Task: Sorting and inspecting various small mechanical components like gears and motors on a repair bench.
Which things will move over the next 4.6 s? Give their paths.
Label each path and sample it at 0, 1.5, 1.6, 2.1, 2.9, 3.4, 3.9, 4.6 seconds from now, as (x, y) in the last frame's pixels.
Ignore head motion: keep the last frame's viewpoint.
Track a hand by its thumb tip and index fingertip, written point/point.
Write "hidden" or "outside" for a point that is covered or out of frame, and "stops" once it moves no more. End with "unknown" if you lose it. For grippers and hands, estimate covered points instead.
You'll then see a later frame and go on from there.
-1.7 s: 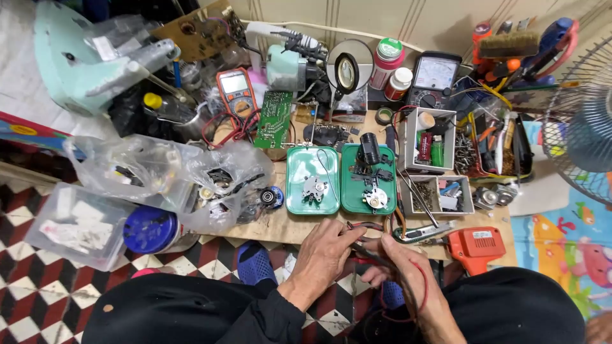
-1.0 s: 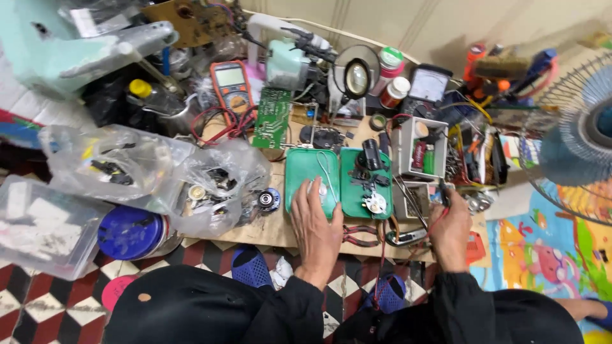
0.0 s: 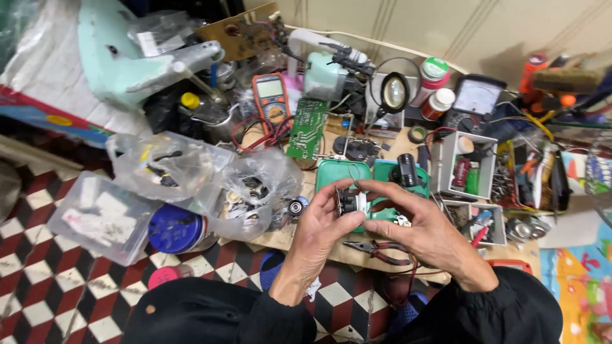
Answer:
black kettle thermostat with metal plate: (347, 202) (354, 211) stops
left hand: (359, 221)/(353, 181) (350, 224)/(350, 197) (350, 226)/(350, 199) (350, 223)/(350, 197) (349, 218)/(346, 197) stops
right hand: (370, 230)/(361, 189) (370, 236)/(365, 200) stops

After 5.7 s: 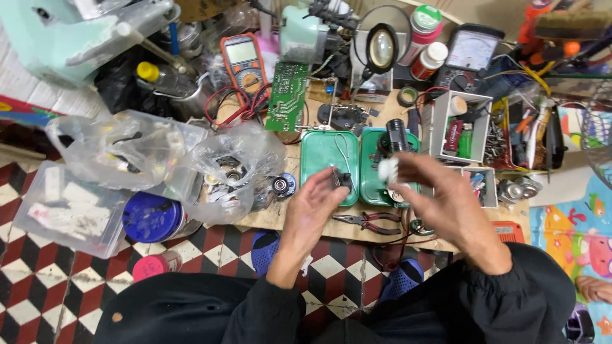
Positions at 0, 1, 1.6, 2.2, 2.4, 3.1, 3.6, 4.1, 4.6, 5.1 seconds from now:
black kettle thermostat with metal plate: (341, 180) (327, 171) stops
white round connector: (387, 170) (484, 167) (409, 185) (399, 187) (399, 187) (394, 192) (391, 193) (391, 193) (394, 191) (401, 189)
black round kettle coupler with metal plate: (395, 194) (409, 182) (402, 181) (392, 186) (392, 187) (384, 193) (382, 194) (382, 194) (380, 191) (380, 189)
left hand: (346, 192)/(333, 169) (410, 191)/(400, 170) (386, 182)/(394, 159) (374, 182)/(380, 158) (372, 185)/(377, 161) (373, 204)/(368, 174) (371, 204)/(367, 174) (372, 204)/(369, 174) (367, 201)/(367, 174) (355, 196)/(374, 185)
right hand: (393, 191)/(390, 155) (480, 187)/(494, 158) (409, 208)/(411, 173) (395, 207)/(400, 173) (396, 209)/(399, 176) (394, 213)/(394, 178) (393, 214)/(393, 180) (392, 213)/(390, 180) (397, 211)/(396, 178) (402, 212)/(405, 176)

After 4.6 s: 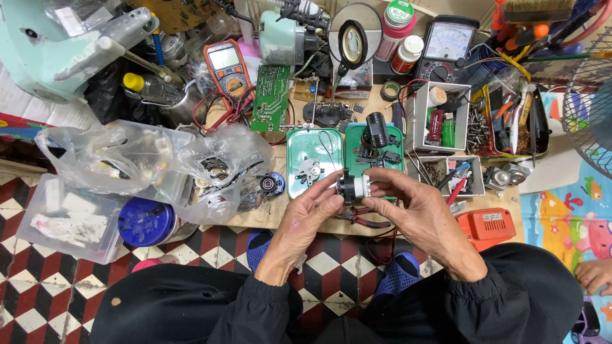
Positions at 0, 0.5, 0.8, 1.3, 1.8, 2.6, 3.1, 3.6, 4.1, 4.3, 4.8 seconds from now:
white round connector: (363, 186) (369, 184) (373, 184) (379, 184) (394, 183) (397, 185) (382, 182) (362, 187) (356, 187) stops
left hand: (338, 199)/(339, 172) (325, 194)/(344, 182) (323, 194)/(340, 181) (322, 197)/(341, 180) (321, 201)/(344, 179) (324, 209)/(348, 178) (325, 206)/(342, 176) (334, 207)/(338, 173) stops
right hand: (367, 206)/(365, 174) (371, 206)/(372, 171) (376, 205)/(376, 170) (394, 193)/(381, 165) (413, 189)/(386, 163) (418, 190)/(388, 167) (392, 198)/(385, 164) (364, 211)/(362, 177) (360, 209)/(355, 178) stops

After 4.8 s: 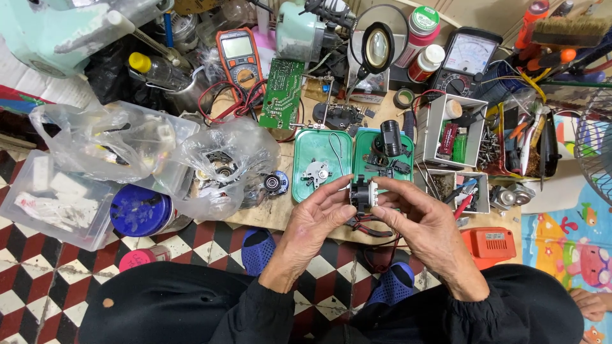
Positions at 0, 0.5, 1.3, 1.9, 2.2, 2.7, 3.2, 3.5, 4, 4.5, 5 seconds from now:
white round connector: (373, 194) (374, 194) (370, 193) (370, 193) (370, 193) (370, 194) (382, 186) stops
black round kettle coupler with metal plate: (361, 194) (362, 194) (359, 192) (357, 192) (357, 192) (358, 193) (351, 188) (352, 191) (353, 192) (350, 190) (351, 187)
left hand: (351, 213)/(352, 179) (351, 213)/(352, 180) (348, 210)/(350, 178) (348, 206)/(350, 178) (347, 205)/(350, 178) (349, 207)/(350, 178) (330, 198)/(342, 182) stops
right hand: (377, 215)/(373, 182) (378, 216)/(374, 184) (375, 215)/(371, 184) (367, 213)/(371, 178) (368, 212)/(371, 180) (367, 212)/(371, 182) (385, 204)/(389, 178) (392, 200)/(395, 173) (390, 203)/(395, 175) (389, 202)/(392, 176) (387, 200)/(389, 174)

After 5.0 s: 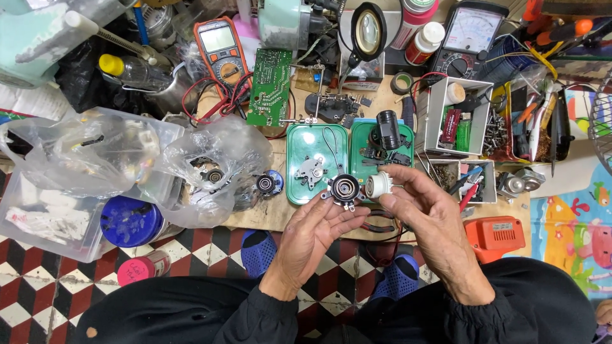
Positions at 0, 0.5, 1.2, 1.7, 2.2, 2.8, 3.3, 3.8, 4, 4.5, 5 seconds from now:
white round connector: (379, 184) (386, 177) (380, 175) (375, 177) (369, 173) (347, 188) (356, 195) (339, 224) (335, 227) (338, 233) (340, 233)
black round kettle coupler with metal plate: (344, 188) (343, 186) (323, 184) (329, 186) (335, 185) (334, 187) (341, 196) (332, 215) (329, 217) (332, 223) (334, 223)
left hand: (327, 198)/(345, 186) (325, 197)/(343, 186) (309, 194)/(321, 187) (315, 197)/(326, 187) (317, 196)/(322, 184) (324, 200)/(324, 186) (334, 217)/(333, 187) (342, 235)/(333, 196) (338, 233)/(331, 200) (340, 241)/(333, 210) (341, 243)/(335, 211)
right hand: (383, 203)/(384, 173) (406, 184)/(383, 163) (400, 175)/(381, 165) (396, 175)/(382, 173) (384, 181)/(377, 181) (343, 207)/(349, 174) (358, 213)/(360, 184) (346, 225)/(346, 207) (347, 225)/(342, 214) (360, 226)/(347, 228) (350, 233)/(332, 228)

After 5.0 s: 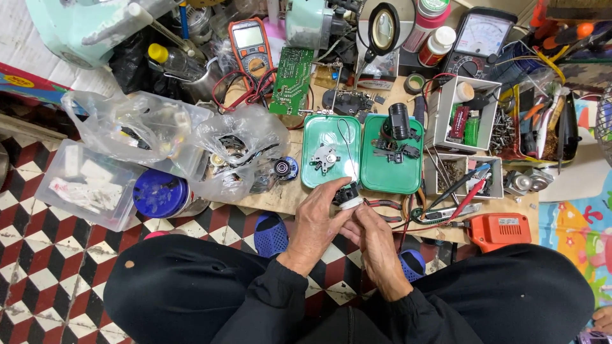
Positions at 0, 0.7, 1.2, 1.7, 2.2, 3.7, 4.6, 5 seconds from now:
left hand: (351, 213)/(347, 181) (352, 214)/(349, 185) (353, 215)/(350, 186) (349, 203)/(339, 183) (324, 193)/(341, 186) (333, 192)/(342, 188) stops
right hand: (360, 207)/(344, 204) (359, 210)/(344, 204) (357, 210)/(344, 207) (363, 208)/(354, 203) (341, 220)/(358, 189) (342, 212)/(358, 194) stops

